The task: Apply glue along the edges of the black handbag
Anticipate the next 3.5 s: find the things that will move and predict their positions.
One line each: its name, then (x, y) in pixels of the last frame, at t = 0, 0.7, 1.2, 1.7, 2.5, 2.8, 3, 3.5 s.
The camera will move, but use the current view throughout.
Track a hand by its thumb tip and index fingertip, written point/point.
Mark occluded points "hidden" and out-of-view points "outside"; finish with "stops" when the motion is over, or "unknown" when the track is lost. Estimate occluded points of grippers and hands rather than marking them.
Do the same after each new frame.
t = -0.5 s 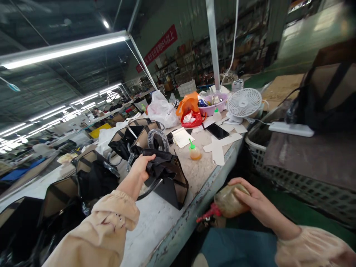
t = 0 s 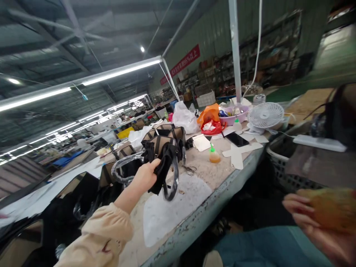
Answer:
black handbag with tan interior: (163, 163) (179, 223) (182, 228) (183, 225) (181, 224) stops
glue bottle with red nozzle: (260, 208) (288, 240) (273, 251) (269, 244) (263, 251) (264, 253) (263, 249) (261, 249)
left hand: (156, 173)/(163, 167) (158, 266)/(172, 252) outside/(182, 266) (178, 266)/(182, 257) (179, 262)/(181, 257) stops

